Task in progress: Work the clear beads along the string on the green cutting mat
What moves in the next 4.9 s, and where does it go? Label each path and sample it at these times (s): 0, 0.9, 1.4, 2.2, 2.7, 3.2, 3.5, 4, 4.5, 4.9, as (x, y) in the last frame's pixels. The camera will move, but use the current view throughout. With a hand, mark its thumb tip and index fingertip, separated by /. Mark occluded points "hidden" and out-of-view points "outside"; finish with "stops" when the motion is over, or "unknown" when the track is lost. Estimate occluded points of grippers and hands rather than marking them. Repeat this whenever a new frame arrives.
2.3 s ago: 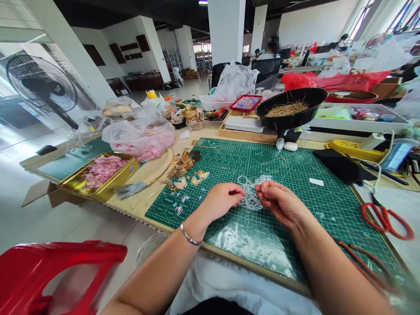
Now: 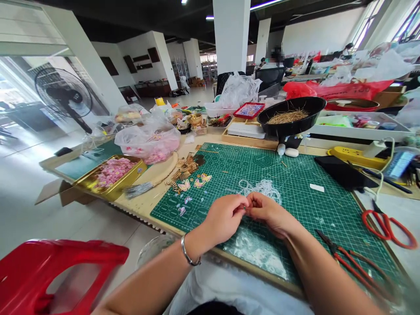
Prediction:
string of clear beads: (261, 192) (246, 196) (251, 190) (257, 198) (257, 199) (257, 197) (256, 198) (257, 197) (258, 196) (261, 187)
left hand: (242, 210)/(248, 210) (133, 251)/(139, 250) (199, 150)/(201, 152) (259, 182)/(259, 182) (255, 191)/(258, 191) (254, 192)/(257, 192) (254, 193)/(257, 193) (257, 195)/(259, 194) (255, 194)/(259, 192) (254, 198)/(259, 196)
right hand: (246, 213)/(249, 208) (252, 202)/(254, 196) (250, 192)/(248, 196) (258, 184)/(259, 190) (256, 188)/(259, 196) (253, 190)/(257, 196) (253, 191)/(256, 196) (254, 191)/(256, 197) (255, 191)/(258, 197) (256, 195)/(258, 199)

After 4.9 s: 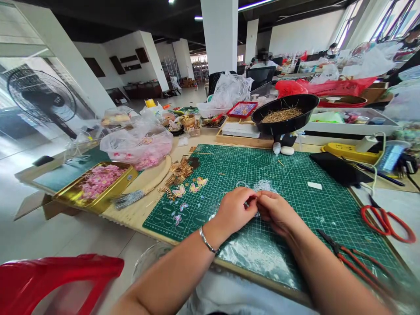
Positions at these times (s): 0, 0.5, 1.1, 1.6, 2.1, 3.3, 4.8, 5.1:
string of clear beads: (260, 189) (260, 190) (260, 192) (259, 192) (257, 197) (254, 193) (254, 200) (254, 199)
left hand: (253, 201)/(258, 199) (251, 204)/(254, 202) (254, 200)/(260, 193) (254, 198)/(257, 199) (254, 199)/(261, 197) (249, 200)/(249, 198) (253, 194)/(255, 191) (254, 197)/(254, 194)

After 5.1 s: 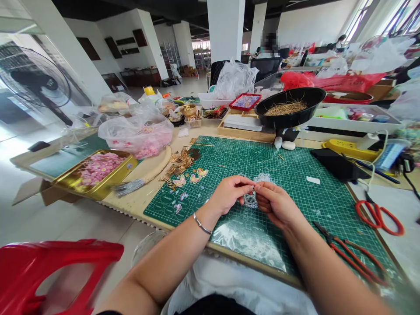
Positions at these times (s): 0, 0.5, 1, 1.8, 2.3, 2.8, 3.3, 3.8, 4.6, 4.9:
left hand: (255, 188)/(255, 186) (255, 187)/(254, 185) (257, 189)/(255, 189) (227, 195)/(229, 200) (207, 134)/(207, 137) unknown
right hand: (253, 186)/(258, 192) (256, 183)/(260, 190) (259, 184)/(261, 190) (245, 209)/(243, 215) (247, 217)/(249, 223) (246, 199)/(244, 204) (261, 180)/(261, 186) (256, 184)/(256, 188) stops

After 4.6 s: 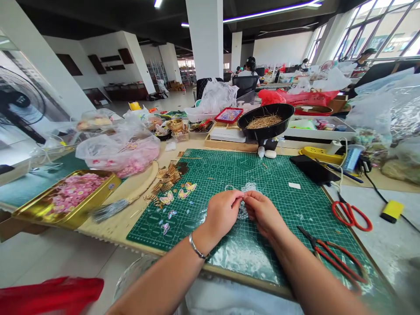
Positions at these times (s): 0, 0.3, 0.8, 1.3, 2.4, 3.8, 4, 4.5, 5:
left hand: (240, 198)/(245, 197) (241, 198)/(245, 195) (242, 200)/(247, 197) (242, 199)/(248, 195) (235, 198)/(237, 199) (232, 197)/(231, 198) (225, 188)/(224, 190) (239, 197)/(241, 196) (238, 198)/(243, 202)
right hand: (243, 197)/(244, 199) (242, 196)/(244, 200) (242, 199)/(247, 202) (243, 197)/(248, 200) (243, 198)/(249, 202) (243, 206)/(248, 207) (243, 207)/(248, 208) (240, 205)/(241, 208) (241, 206)/(246, 207)

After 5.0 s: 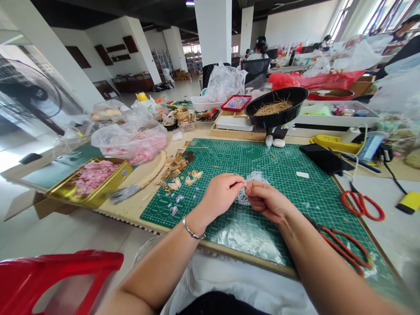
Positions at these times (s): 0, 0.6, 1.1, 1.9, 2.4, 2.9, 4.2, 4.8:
left hand: (243, 185)/(248, 188) (240, 184)/(243, 186) (238, 183)/(242, 186) (234, 190)/(239, 193) (234, 190)/(238, 193) (231, 190)/(236, 192) (235, 194)/(237, 196) (220, 189)/(223, 191)
right hand: (246, 192)/(251, 193) (245, 190)/(247, 191) (244, 186)/(247, 192) (239, 198)/(241, 203) (238, 200)/(242, 204) (236, 198)/(239, 203) (237, 196)/(240, 202) (244, 188)/(248, 192)

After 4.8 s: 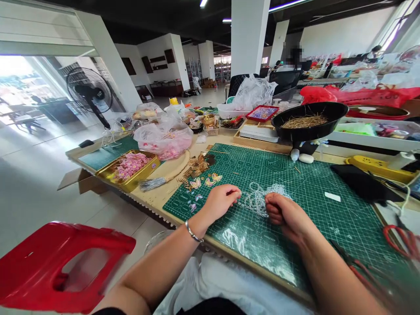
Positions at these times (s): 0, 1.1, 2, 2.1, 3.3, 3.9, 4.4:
string of clear beads: (262, 199) (266, 199) (264, 199) (266, 198) (282, 193) (273, 199) (271, 201)
left hand: (240, 195)/(243, 198) (233, 198)/(234, 200) (176, 223)/(170, 230) (212, 193)/(209, 201) (293, 157)/(294, 159) (295, 165)/(292, 169) (266, 191)/(268, 191)
right hand: (266, 199)/(269, 203) (261, 202)/(260, 205) (269, 196)/(268, 196) (271, 195)/(268, 195) (276, 201)/(271, 197) (289, 187)/(285, 191) (272, 191)/(274, 197)

